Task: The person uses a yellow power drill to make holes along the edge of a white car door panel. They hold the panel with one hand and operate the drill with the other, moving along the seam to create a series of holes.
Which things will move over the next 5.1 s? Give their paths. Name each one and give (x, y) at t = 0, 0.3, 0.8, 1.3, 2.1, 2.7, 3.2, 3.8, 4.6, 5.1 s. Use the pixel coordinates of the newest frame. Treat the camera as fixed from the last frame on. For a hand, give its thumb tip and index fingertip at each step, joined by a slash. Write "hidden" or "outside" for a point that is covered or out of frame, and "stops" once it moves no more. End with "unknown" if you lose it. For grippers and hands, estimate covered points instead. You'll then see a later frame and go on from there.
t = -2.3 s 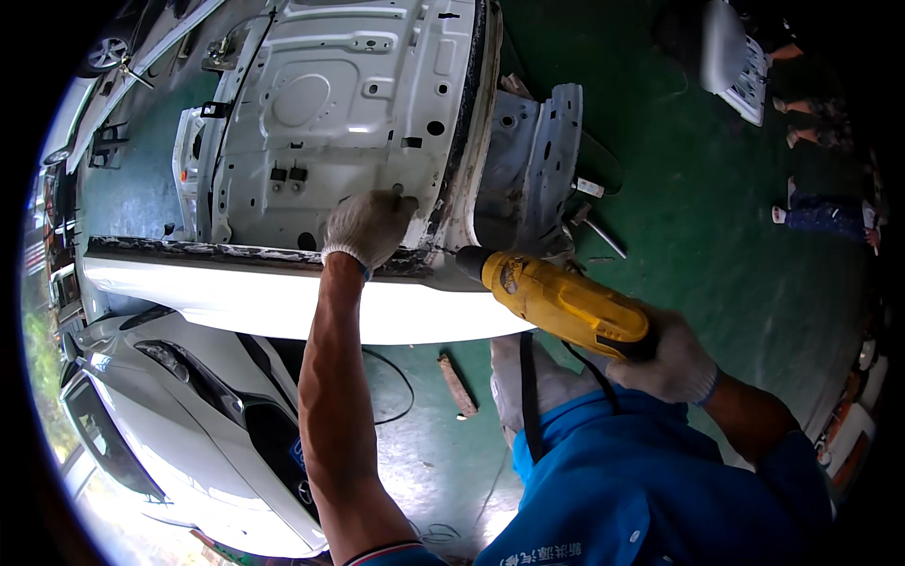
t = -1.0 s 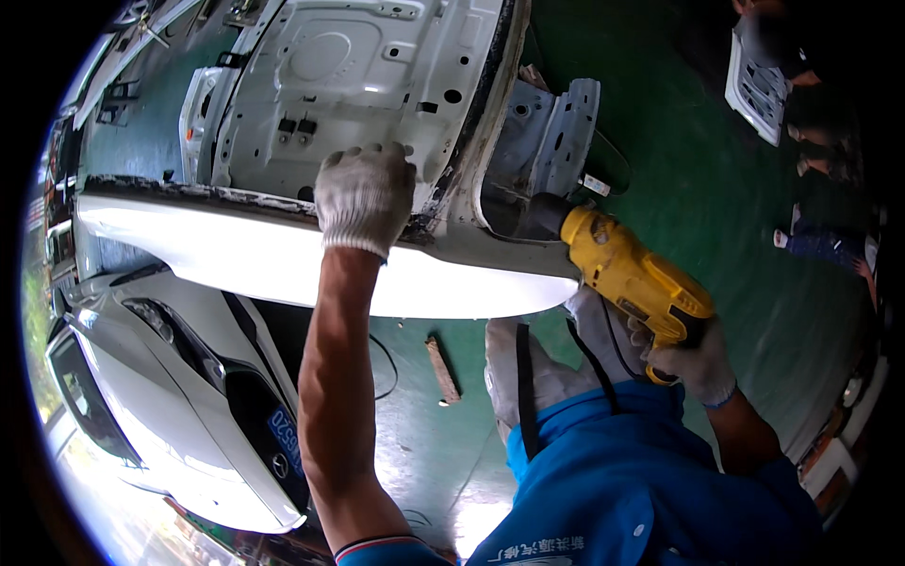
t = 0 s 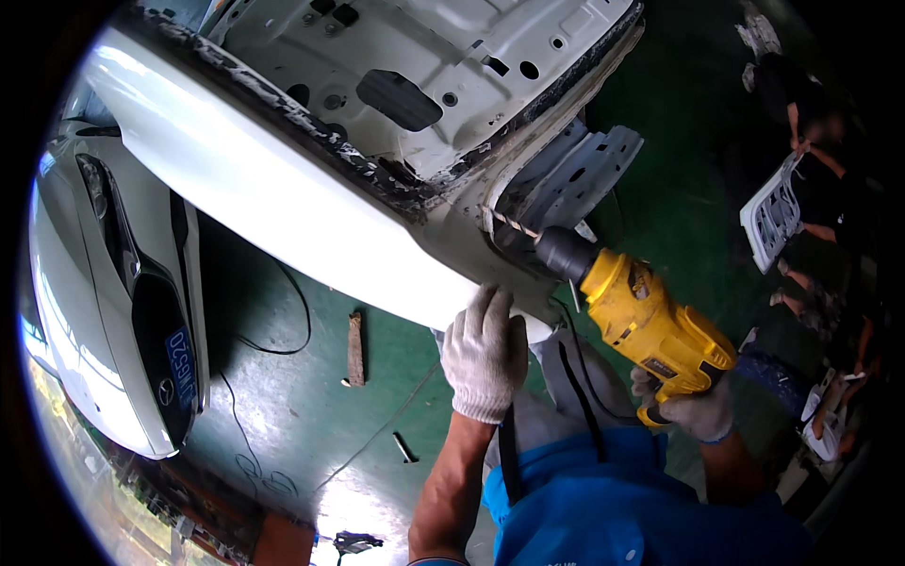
yellow power drill: (643, 318) (595, 314) (565, 339) (554, 331) (522, 339) (532, 354) (529, 339) (588, 321) (601, 319) (569, 331)
left hand: (516, 320)/(506, 289) (522, 309)/(519, 275) (533, 308)/(529, 273) (507, 301)/(511, 273) (504, 309)/(493, 273) (488, 306)/(494, 281) (515, 306)/(506, 278) (470, 244)/(443, 190) (473, 250)/(454, 202) (479, 273)/(477, 246)
right hand: (654, 403)/(651, 352) (619, 386)/(608, 342) (579, 413)/(572, 363) (556, 397)/(559, 370) (528, 408)/(530, 369) (556, 400)/(544, 365) (548, 399)/(554, 360) (622, 350)/(582, 346) (631, 355)/(596, 347) (602, 366)/(585, 346)

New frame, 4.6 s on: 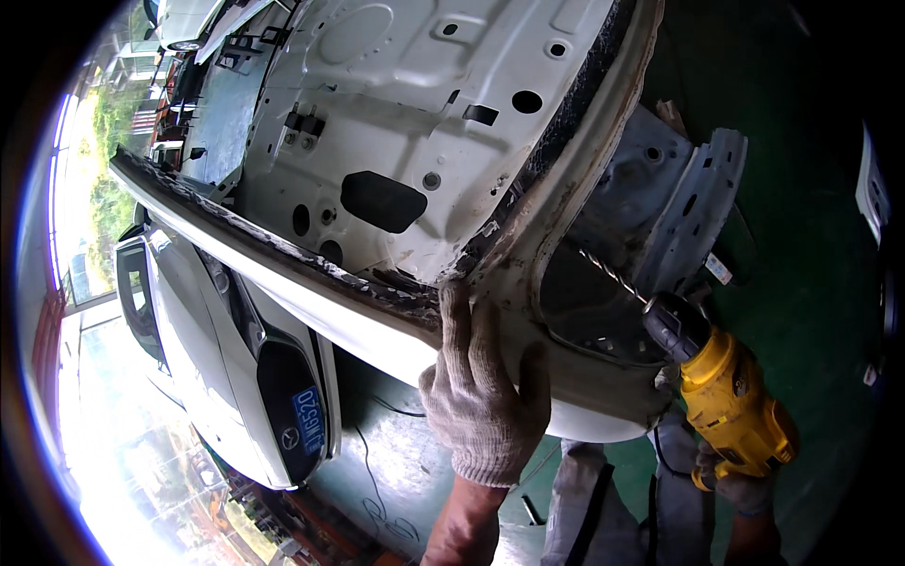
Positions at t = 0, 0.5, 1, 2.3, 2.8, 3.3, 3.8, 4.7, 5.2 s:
yellow power drill: (725, 392) (686, 411) (684, 408) (594, 471) (544, 483) (529, 498) (531, 495) (571, 478) (563, 473)
left hand: (528, 345)/(482, 297) (547, 368)/(537, 338) (439, 328)/(423, 297) (457, 219)/(440, 226) (458, 223)/(445, 230) (462, 228)/(444, 242) (469, 232)/(437, 247) (467, 225)/(439, 241) (465, 223)/(438, 240)
right hand: (754, 438)/(719, 427) (716, 456)/(705, 426) (698, 491)/(704, 460) outside/(635, 529) outside/(609, 538) outside/(589, 565) outside/(590, 565) outside/(583, 555) outside/(630, 533)

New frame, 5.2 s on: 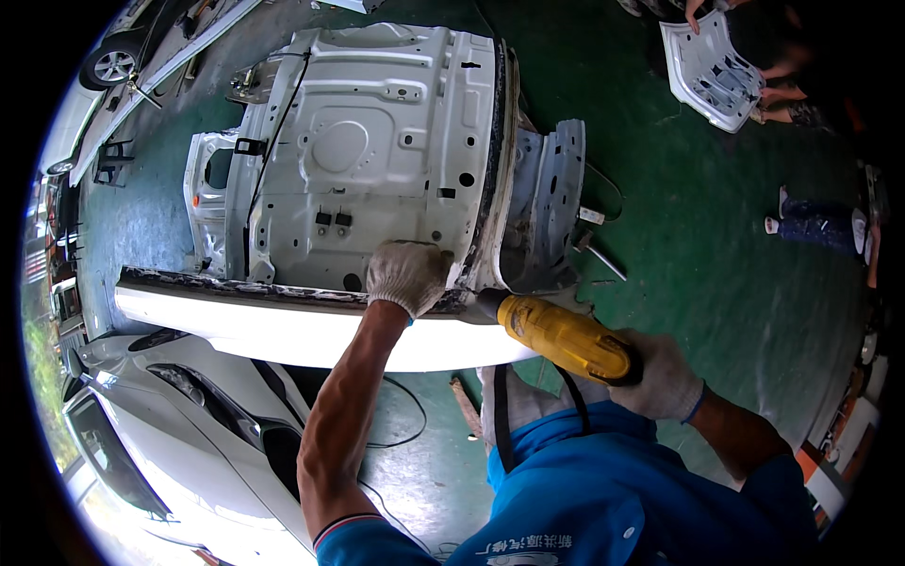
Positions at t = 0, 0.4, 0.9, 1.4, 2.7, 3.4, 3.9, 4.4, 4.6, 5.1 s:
yellow power drill: (559, 335) (559, 335) (558, 338) (586, 339) (603, 333) (612, 324) (600, 322) (609, 312) (605, 308) (606, 301)
left hand: (447, 253)/(429, 270) (446, 253)/(428, 269) (446, 253)/(426, 268) (439, 254)/(422, 266) (506, 337)/(486, 302) (510, 317)/(481, 286) (478, 322)/(466, 295) (465, 302)/(457, 278) (458, 296)/(451, 270) (457, 293)/(456, 269)
right hand: (609, 379)/(605, 344) (607, 381)/(602, 351) (595, 397)/(589, 365) (624, 397)/(615, 363) (638, 389)/(631, 358) (648, 382)/(639, 353) (625, 377)/(620, 355) (625, 368)/(621, 346) (621, 364)/(617, 340) (620, 359)/(618, 332)

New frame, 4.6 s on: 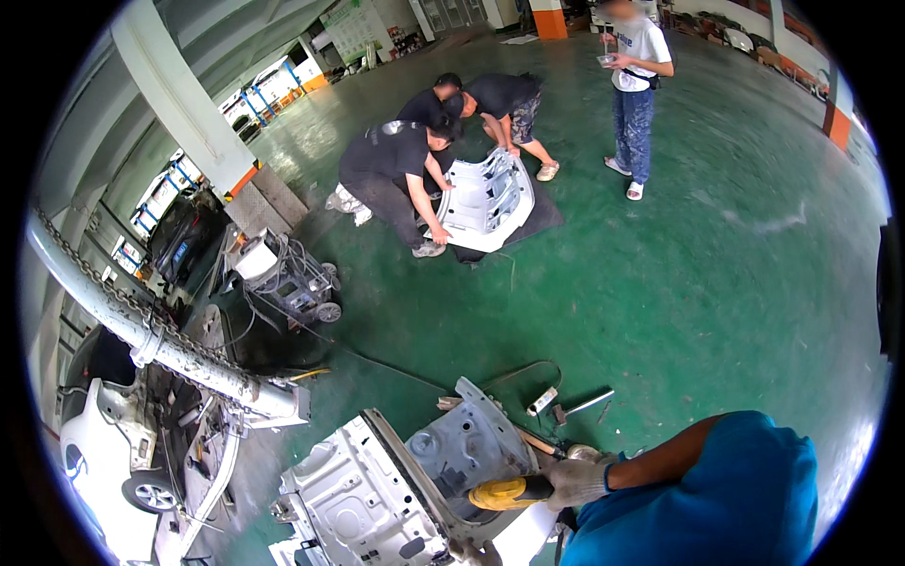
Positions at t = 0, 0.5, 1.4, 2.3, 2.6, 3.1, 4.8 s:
yellow power drill: (506, 494) (494, 495) (488, 502) stops
right hand: (550, 503)/(545, 492) (540, 505)/(531, 493) (533, 509)/(526, 497) stops

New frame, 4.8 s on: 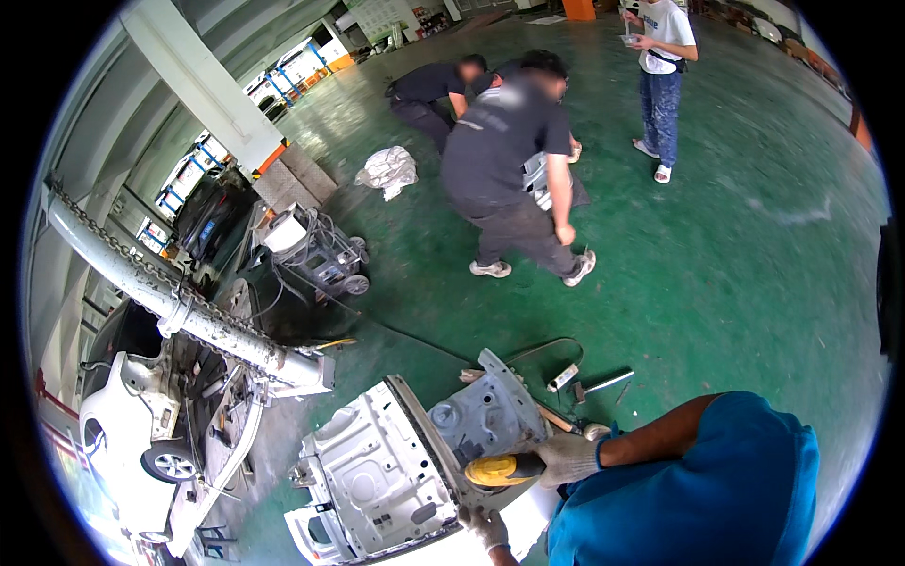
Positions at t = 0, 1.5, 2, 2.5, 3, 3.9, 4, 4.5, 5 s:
yellow power drill: (501, 468) (502, 469) (502, 469) (502, 468) (511, 459) (537, 467) (540, 466) (540, 460) (529, 494)
left hand: (491, 515)/(467, 504) (494, 513)/(483, 507) (492, 513)/(480, 507) (493, 513)/(482, 507) (500, 506)/(487, 502) (498, 521)/(464, 521) (504, 518)/(471, 519) (557, 496)/(533, 493) (474, 546)/(458, 541)
right hand: (543, 479)/(536, 466) (545, 480)/(540, 466) (545, 479)/(542, 465) (545, 480)/(542, 466) (555, 476)/(543, 457) (572, 475)/(564, 468) (573, 474)/(565, 466) (572, 470)/(565, 459) (567, 495)/(541, 479)

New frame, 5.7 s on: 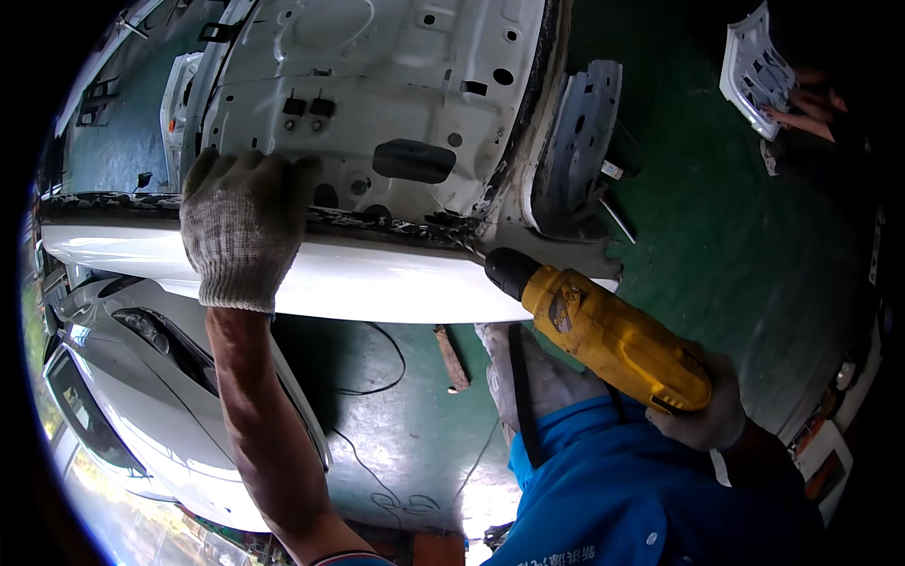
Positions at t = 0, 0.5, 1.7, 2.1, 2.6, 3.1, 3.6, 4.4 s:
yellow power drill: (601, 330) (600, 338) (572, 374) (572, 375) (574, 371) (576, 365) (568, 370) (567, 371)
left hand: (298, 169)/(290, 174) (324, 198)/(306, 206) (369, 230)/(327, 212) (366, 232)/(326, 214) (364, 231)/(326, 216) stops
right hand: (649, 412)/(651, 347) (648, 418)/(651, 355) (614, 460)/(653, 396) (605, 466)/(643, 399) (603, 464)/(637, 400) (612, 460)/(635, 397) (603, 462)/(623, 403) (598, 460)/(620, 400)

